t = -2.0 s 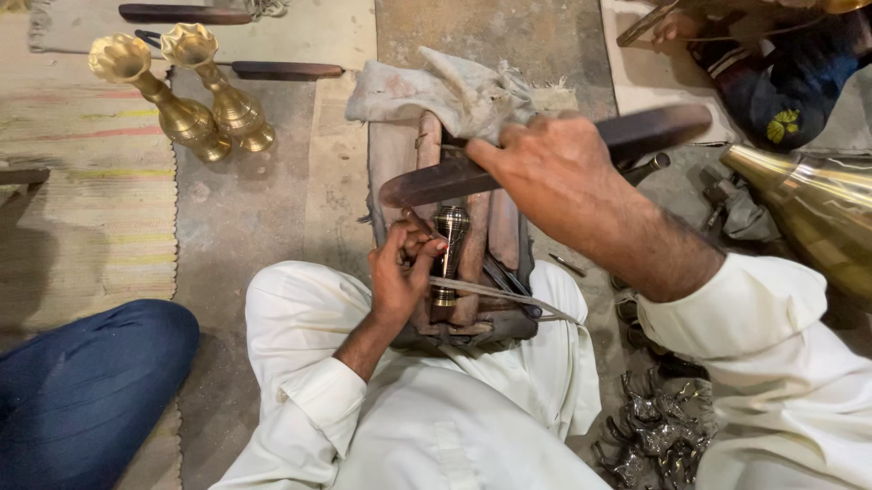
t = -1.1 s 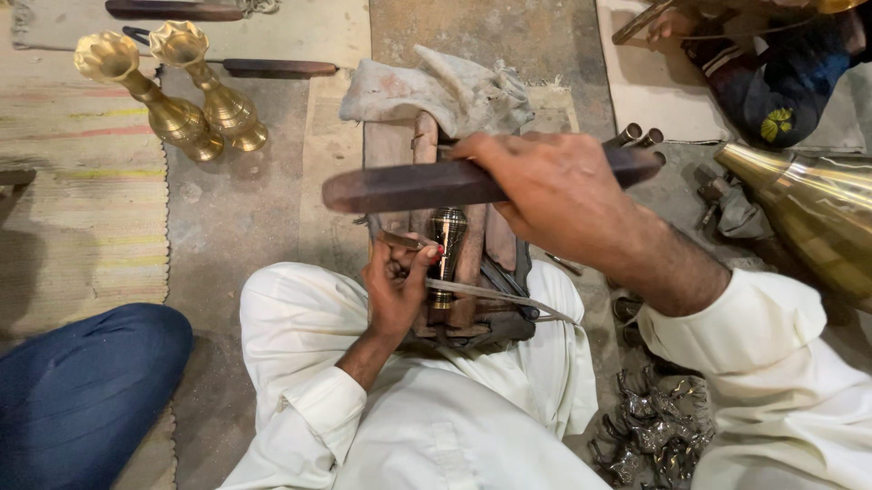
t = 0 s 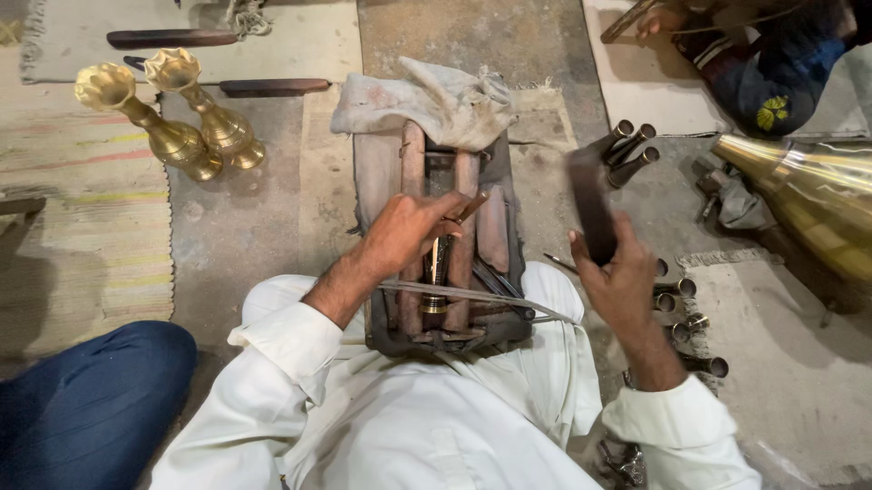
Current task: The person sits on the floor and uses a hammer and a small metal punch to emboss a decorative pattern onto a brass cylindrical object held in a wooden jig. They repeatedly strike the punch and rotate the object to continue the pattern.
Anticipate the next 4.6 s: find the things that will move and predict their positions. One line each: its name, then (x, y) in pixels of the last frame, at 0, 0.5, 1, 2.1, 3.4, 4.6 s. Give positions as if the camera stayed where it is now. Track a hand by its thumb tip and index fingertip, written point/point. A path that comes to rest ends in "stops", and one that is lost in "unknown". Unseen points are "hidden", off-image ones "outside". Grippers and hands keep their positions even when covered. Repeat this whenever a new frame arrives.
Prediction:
dark wooden mallet stick: (595, 215) (569, 189) (523, 145) (516, 157) (576, 222) (537, 154)
small metal punch: (463, 214) (449, 210) (428, 216) (415, 223) (468, 216) (412, 225)
left hand: (460, 232)/(464, 202) (454, 223)/(442, 207) (444, 224)/(422, 220) (434, 225)/(415, 226) (463, 235)/(466, 209) (433, 230)/(411, 228)
right hand: (575, 242)/(591, 220) (573, 207)/(577, 175) (539, 154)/(530, 133) (502, 147)/(493, 129) (590, 239)/(585, 201) (499, 164)/(486, 146)

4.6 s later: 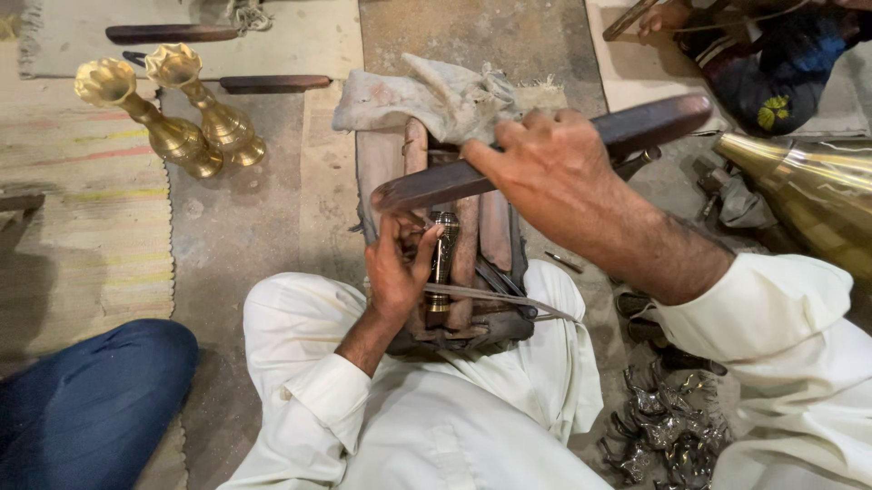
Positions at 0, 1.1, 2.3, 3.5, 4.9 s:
dark wooden mallet stick: (542, 152) (535, 202) (573, 234) (567, 193) (585, 273)
small metal punch: (416, 223) (384, 223) (474, 221) (427, 211) (489, 242)
left hand: (436, 228)/(414, 227) (405, 229)/(388, 218) (462, 240)/(471, 215) (439, 223)/(426, 208) (466, 250)/(489, 234)
right hand: (504, 162)/(491, 144) (540, 221)/(550, 188) (585, 262)/(588, 218) (567, 214)/(556, 176) (578, 287)/(594, 259)

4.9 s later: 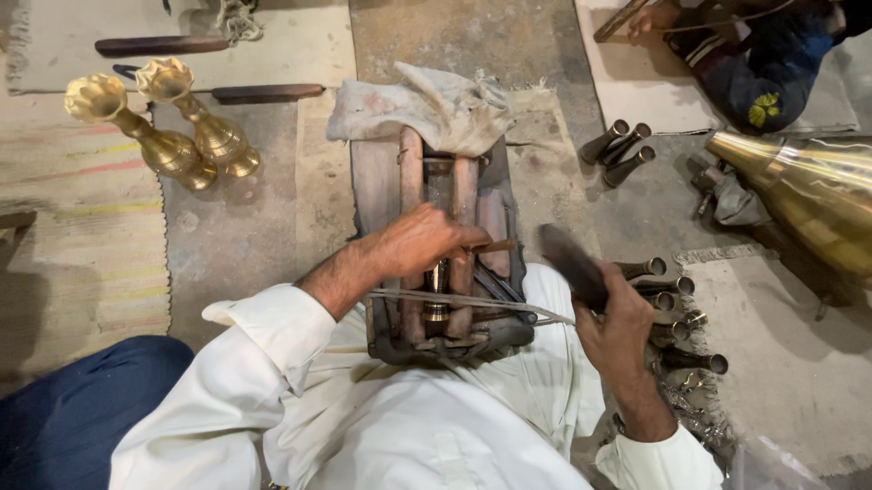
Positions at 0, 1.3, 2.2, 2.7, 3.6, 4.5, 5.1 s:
dark wooden mallet stick: (583, 276) (451, 220) (566, 208) (549, 222) (569, 228) (565, 235) (584, 258)
small metal punch: (486, 248) (381, 242) (431, 230) (435, 230) (467, 230) (473, 229) (492, 234)
left hand: (464, 256)/(487, 239) (400, 261)/(392, 237) (448, 241)/(431, 229) (448, 237)/(441, 208) (460, 250)/(459, 225) (464, 251)/(467, 222) (472, 257)/(489, 230)
right hand: (576, 291)/(592, 262) (429, 242)/(445, 225) (556, 216)/(534, 177) (531, 257)/(542, 234) (583, 249)/(584, 207) (556, 255)/(570, 226) (576, 283)/(590, 252)

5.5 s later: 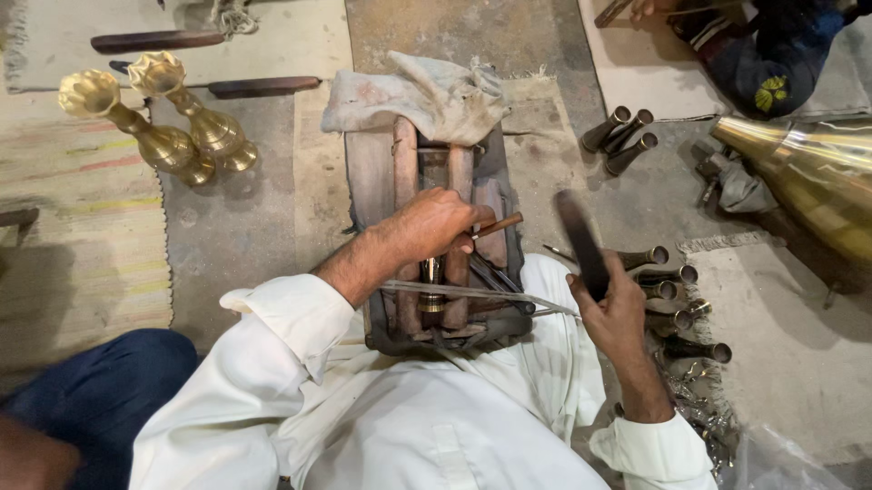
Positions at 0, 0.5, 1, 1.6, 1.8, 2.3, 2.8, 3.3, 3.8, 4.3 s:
dark wooden mallet stick: (586, 255) (583, 262) (625, 259) (564, 248) (569, 228) (562, 186) (550, 181) (557, 203) (578, 222) (608, 225)
small metal punch: (490, 227) (487, 239) (477, 239) (451, 224) (449, 222) (432, 221) (408, 223) (455, 220) (472, 225) (469, 238)
left hand: (471, 250)/(485, 225) (464, 255)/(483, 232) (463, 251)/(483, 228) (444, 244)/(450, 216) (445, 243)/(445, 216) (435, 237)/(429, 216) (423, 231)/(408, 220) (454, 240)/(451, 212) (460, 246)/(463, 225) (451, 251)/(468, 231)
right hand: (570, 279)/(590, 253) (568, 293)/(582, 261) (580, 277)/(603, 259) (570, 273)/(576, 238) (572, 245)/(579, 206) (561, 185)/(523, 159) (537, 193)/(508, 165) (575, 226)/(562, 185) (588, 254)/(586, 213) (586, 249)/(604, 227)

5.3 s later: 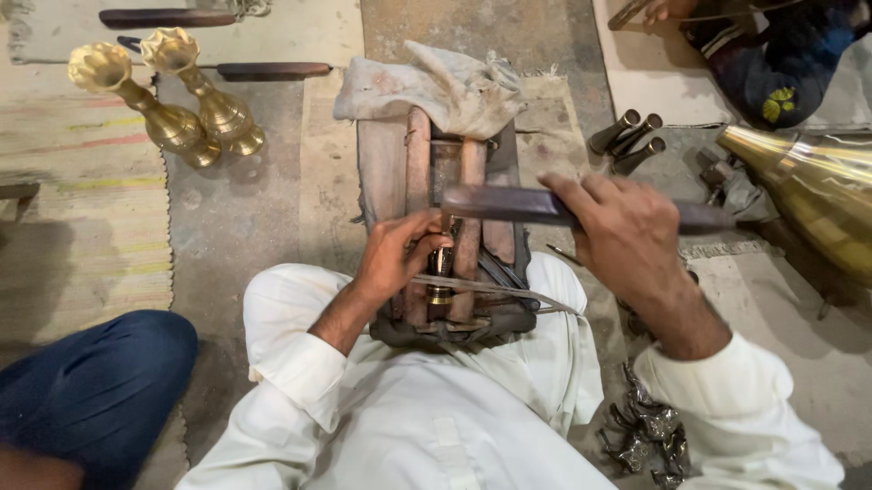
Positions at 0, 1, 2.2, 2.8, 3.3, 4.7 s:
dark wooden mallet stick: (583, 210) (554, 192) (595, 222) (572, 260) (557, 259) (564, 209)
small metal punch: (446, 223) (446, 219) (483, 225) (484, 241) (452, 221) (460, 228)
left hand: (443, 238)/(442, 213) (453, 240)/(444, 220) (468, 245)/(477, 222) (463, 252)/(480, 235) (447, 239)/(448, 210) (458, 245)/(458, 219)
right hand: (577, 212)/(559, 178) (555, 209)/(540, 172) (590, 254)/(597, 225) (590, 285)/(585, 253) (575, 285)/(571, 248) (572, 229)/(574, 195)

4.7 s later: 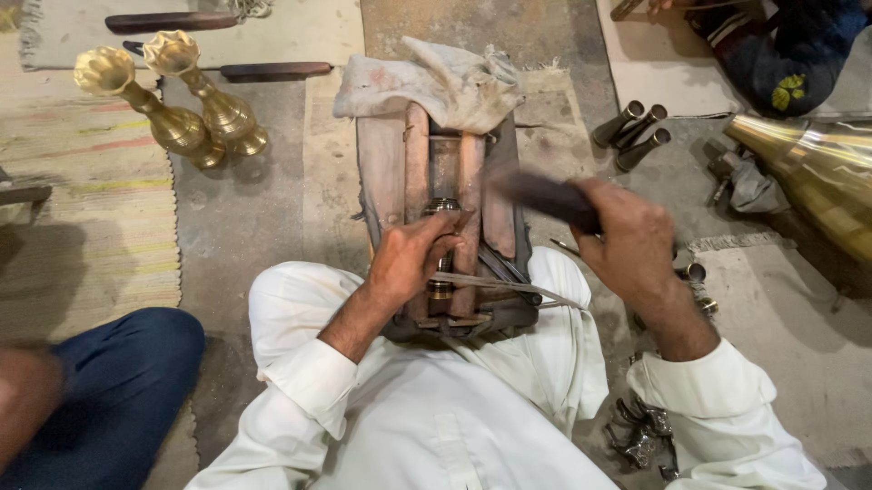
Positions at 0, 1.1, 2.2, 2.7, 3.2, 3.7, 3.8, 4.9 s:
dark wooden mallet stick: (565, 203) (589, 253) (572, 223) (579, 184) (561, 179) (568, 203) (579, 193) (601, 230)
small metal punch: (461, 223) (495, 236) (451, 221) (431, 225) (421, 230) (451, 222) (455, 227) (493, 232)
left hand: (459, 240)/(459, 214) (466, 246)/(493, 230) (449, 241)/(448, 214) (448, 239)/(435, 224) (447, 243)/(430, 235) (454, 241)/(444, 224) (456, 242)/(454, 219) (475, 251)/(485, 229)
right hand: (574, 223)/(575, 188) (573, 272)/(590, 256) (569, 240)/(583, 216) (567, 189)/(545, 169) (549, 181)/(528, 163) (566, 214)/(557, 181) (576, 211)/(575, 182) (574, 260)/(591, 236)

